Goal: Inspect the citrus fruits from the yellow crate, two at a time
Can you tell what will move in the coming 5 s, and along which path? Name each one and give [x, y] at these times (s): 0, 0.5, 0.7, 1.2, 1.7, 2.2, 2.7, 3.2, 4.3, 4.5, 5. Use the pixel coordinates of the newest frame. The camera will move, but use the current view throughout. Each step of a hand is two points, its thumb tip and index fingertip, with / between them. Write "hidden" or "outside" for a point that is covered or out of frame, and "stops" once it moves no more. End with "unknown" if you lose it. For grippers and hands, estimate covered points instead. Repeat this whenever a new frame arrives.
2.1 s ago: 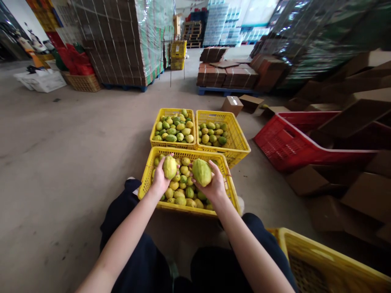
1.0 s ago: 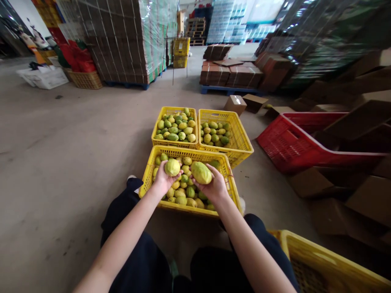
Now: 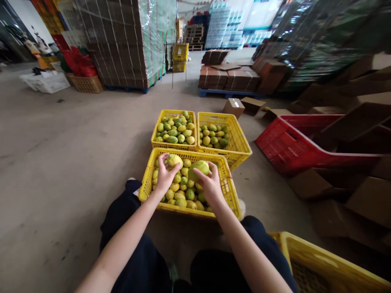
small yellow-green lemon: [174, 162] [181, 166] [181, 166] [178, 163] [181, 164] [180, 166] [183, 165] [186, 167] [178, 171] stops
large green-yellow lemon: [199, 170] [198, 168] [198, 168] [199, 168] [198, 166] [197, 169] [200, 168] [202, 173] [208, 177] [206, 176] [213, 175]
left hand: [180, 163]/[169, 156] [189, 173]/[181, 160] [190, 174]/[181, 160] [184, 166]/[177, 157] [178, 161]/[178, 161] [185, 168]/[181, 163] [180, 165]/[177, 163] [186, 169]/[184, 165] [180, 163]/[183, 165] [177, 161]/[185, 165] [174, 162]/[181, 164]
right hand: [194, 169]/[205, 163] [191, 175]/[201, 162] [192, 175]/[202, 162] [193, 171]/[201, 161] [199, 169]/[201, 161] [193, 171]/[197, 165] [204, 165]/[201, 164] [199, 166]/[199, 165] [209, 166]/[202, 168] [208, 168]/[202, 168] [217, 161]/[213, 166]

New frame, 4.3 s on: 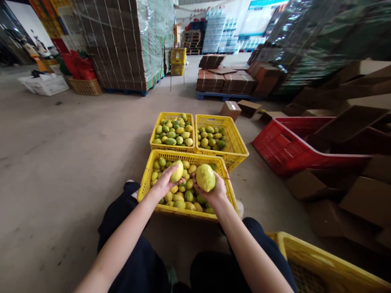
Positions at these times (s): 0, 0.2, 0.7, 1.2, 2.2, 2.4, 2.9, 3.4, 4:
large green-yellow lemon: [205, 177] [204, 177] [211, 175] [204, 173] [197, 170] stops
left hand: [178, 164]/[181, 166] [175, 162]/[183, 166] [172, 164]/[179, 166] [170, 162]/[180, 168] [184, 173]/[177, 161] [184, 172]/[177, 161] [185, 172]/[177, 161] [178, 165]/[178, 158] [171, 159]/[177, 166]
right hand: [206, 167]/[200, 169] [206, 169]/[200, 169] [214, 162]/[210, 167] [210, 161]/[199, 166] [191, 175]/[198, 164] stops

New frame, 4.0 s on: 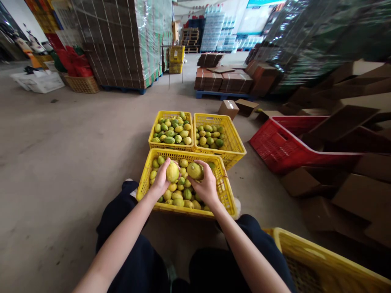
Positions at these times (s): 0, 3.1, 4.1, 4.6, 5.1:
smooth pale yellow lemon: hidden hidden [186, 168] [144, 156] [137, 165]
left hand: [170, 157]/[176, 165] [164, 190]/[163, 186] [177, 162]/[180, 163] [140, 151]/[146, 148] [137, 158]/[142, 157]

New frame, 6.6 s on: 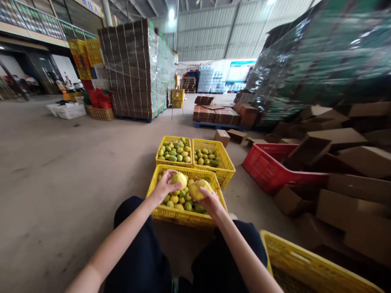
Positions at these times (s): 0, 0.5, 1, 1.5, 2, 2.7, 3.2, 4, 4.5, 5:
smooth pale yellow lemon: [178, 180] [172, 168] [176, 158] [174, 158] [183, 163] [178, 163] [185, 162] [188, 159] [183, 160] [182, 157]
large golden-yellow lemon: [200, 190] [191, 171] [188, 157] [187, 157] [196, 162] [195, 165] [195, 164] [199, 160] stops
left hand: [183, 184]/[176, 174] [176, 167]/[171, 160] [170, 153]/[173, 150] [167, 152]/[174, 154] [178, 154]/[182, 156] [173, 155]/[177, 157] [182, 153]/[184, 158] [185, 155]/[186, 157] [179, 152]/[186, 163] [180, 151]/[181, 155]
right hand: [198, 186]/[197, 183] [188, 167]/[188, 164] [192, 150]/[189, 152] [191, 151]/[186, 152] [200, 154]/[194, 158] [201, 156]/[195, 159] [200, 157]/[195, 160] [202, 156]/[198, 156] [197, 154]/[192, 159] unknown

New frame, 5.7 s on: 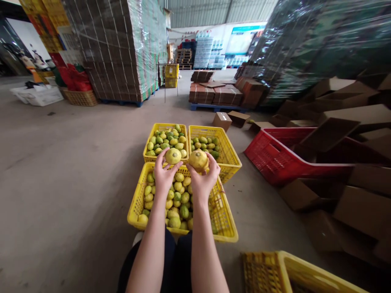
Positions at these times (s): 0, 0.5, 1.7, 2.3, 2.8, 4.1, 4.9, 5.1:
smooth pale yellow lemon: [173, 156] [176, 159] [172, 172] [174, 174] [174, 171] [172, 171] stops
large golden-yellow lemon: [198, 160] [196, 165] [193, 171] [194, 173] [196, 175] [190, 172] [194, 174] [193, 174]
left hand: [183, 161]/[169, 150] [169, 157]/[174, 153] [166, 161]/[169, 163] [169, 165]/[171, 165] [165, 165]/[172, 164] [165, 164]/[173, 165] [163, 163]/[168, 163] [165, 167]/[168, 164]
right hand: [189, 164]/[205, 153] [203, 158]/[197, 156] [202, 164]/[195, 164] [199, 160]/[195, 163] [204, 166]/[195, 166] [199, 166]/[191, 164] stops

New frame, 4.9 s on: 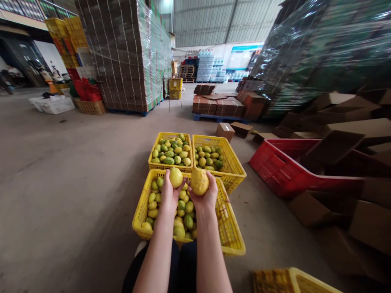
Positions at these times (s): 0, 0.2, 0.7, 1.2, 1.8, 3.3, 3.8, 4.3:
right hand: [206, 171]/[199, 173] [206, 173]/[198, 173] [202, 170]/[199, 172] [205, 172]/[201, 172] [206, 171]/[198, 172] [200, 171]/[194, 171] [198, 170]/[193, 172] [196, 171]/[192, 172]

